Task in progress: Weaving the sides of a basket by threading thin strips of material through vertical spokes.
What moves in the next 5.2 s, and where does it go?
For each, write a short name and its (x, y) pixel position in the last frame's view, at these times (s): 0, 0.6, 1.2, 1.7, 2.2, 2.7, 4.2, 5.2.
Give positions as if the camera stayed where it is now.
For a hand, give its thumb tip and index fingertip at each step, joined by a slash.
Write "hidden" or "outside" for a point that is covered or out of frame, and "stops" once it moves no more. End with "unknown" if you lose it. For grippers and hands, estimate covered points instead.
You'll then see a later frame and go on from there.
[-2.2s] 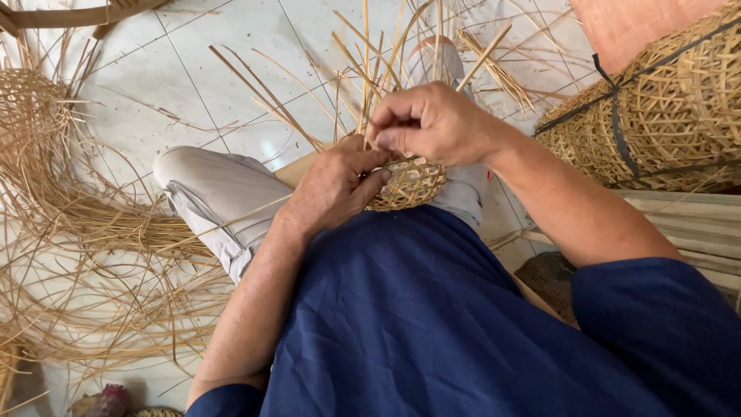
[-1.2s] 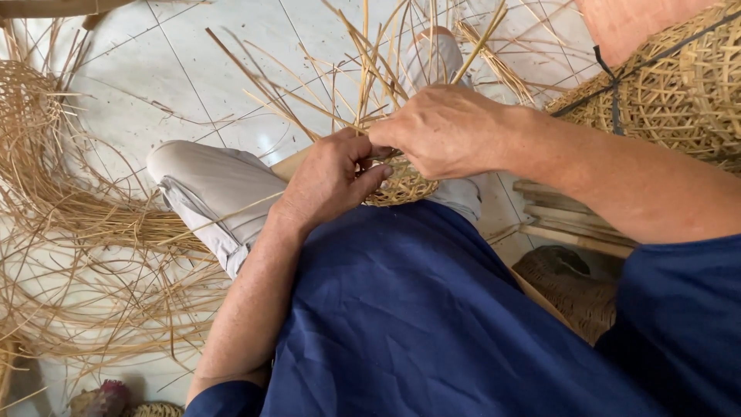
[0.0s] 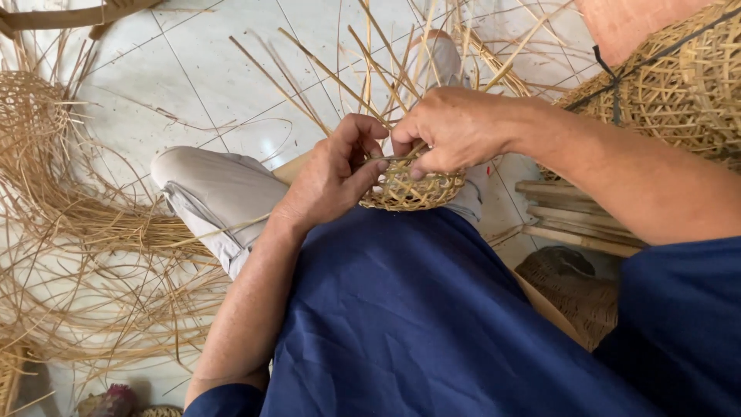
small unfinished woven basket: (408, 183) (412, 184) (416, 184) (419, 190) (421, 194) (407, 183) (413, 181) (418, 180)
long thin weaving strip: (237, 226) (235, 177) hidden hidden hidden (365, 173) (253, 161) (251, 171)
left hand: (384, 167)/(383, 134) (381, 168)/(382, 161) (386, 178)/(387, 164) (389, 182)/(381, 168) (397, 166)/(369, 172) (367, 124)/(320, 131) (401, 176)/(402, 161) (404, 165)/(405, 159)
right hand: (410, 171)/(401, 167) (411, 162)/(416, 175) (410, 160)/(425, 176) (418, 167)/(423, 181) (412, 170)/(414, 182) (418, 183)/(418, 188) (436, 177)/(427, 176) (433, 178)/(427, 177)

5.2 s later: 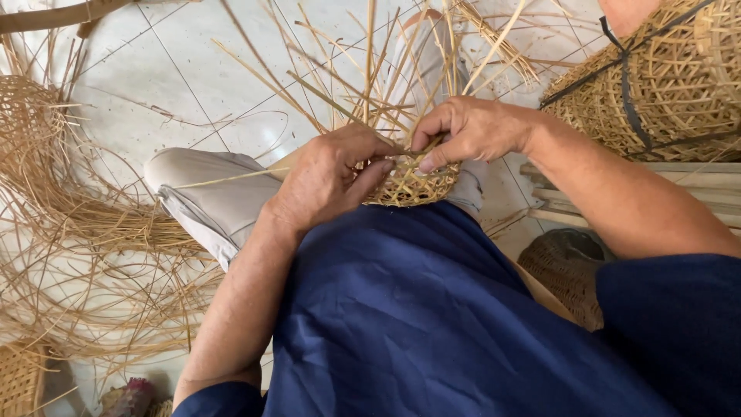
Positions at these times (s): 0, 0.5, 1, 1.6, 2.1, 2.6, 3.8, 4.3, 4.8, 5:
long thin weaving strip: (237, 177) (231, 180) (237, 178) (235, 180) (237, 194) (238, 191) (237, 197) (296, 160) (285, 196) (244, 165)
left hand: (391, 164)/(393, 157) (388, 164)/(389, 159) (392, 171)/(400, 156) (396, 170)/(399, 167) (385, 166)/(390, 149) (396, 160)/(395, 153) (390, 165)/(376, 142) (363, 194)/(359, 174) (398, 163)/(373, 156) (368, 159)/(350, 157)
right hand: (425, 173)/(419, 172) (424, 165)/(414, 162) (397, 133)/(397, 129) (399, 138)/(395, 137) (423, 109)/(422, 110) (430, 116)/(419, 139) (410, 165)/(419, 164) (410, 155)/(422, 171) (406, 160)/(421, 181) (405, 165)/(421, 181)

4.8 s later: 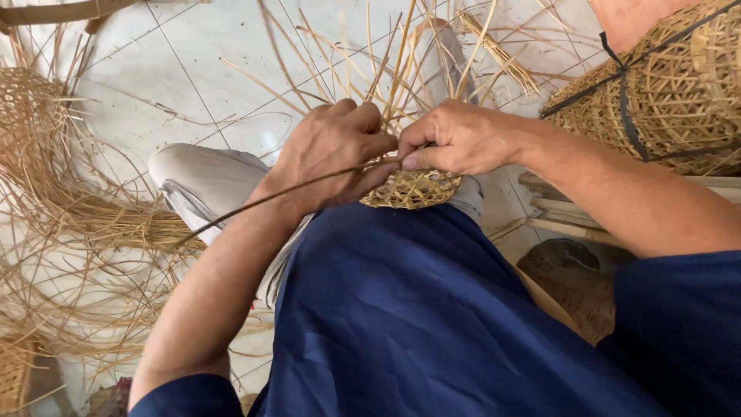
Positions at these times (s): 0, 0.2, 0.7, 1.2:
small unfinished woven basket: (411, 183) (408, 185) (406, 194) (403, 199)
long thin weaving strip: (289, 190) (250, 158) (320, 216) (319, 251)
left hand: (402, 161)/(378, 155) (372, 158)/(354, 155) (381, 176)/(380, 174) (375, 185)/(374, 186)
right hand: (410, 160)/(424, 181) (408, 165)/(424, 181) (410, 174)/(423, 185) (410, 187)/(423, 195)

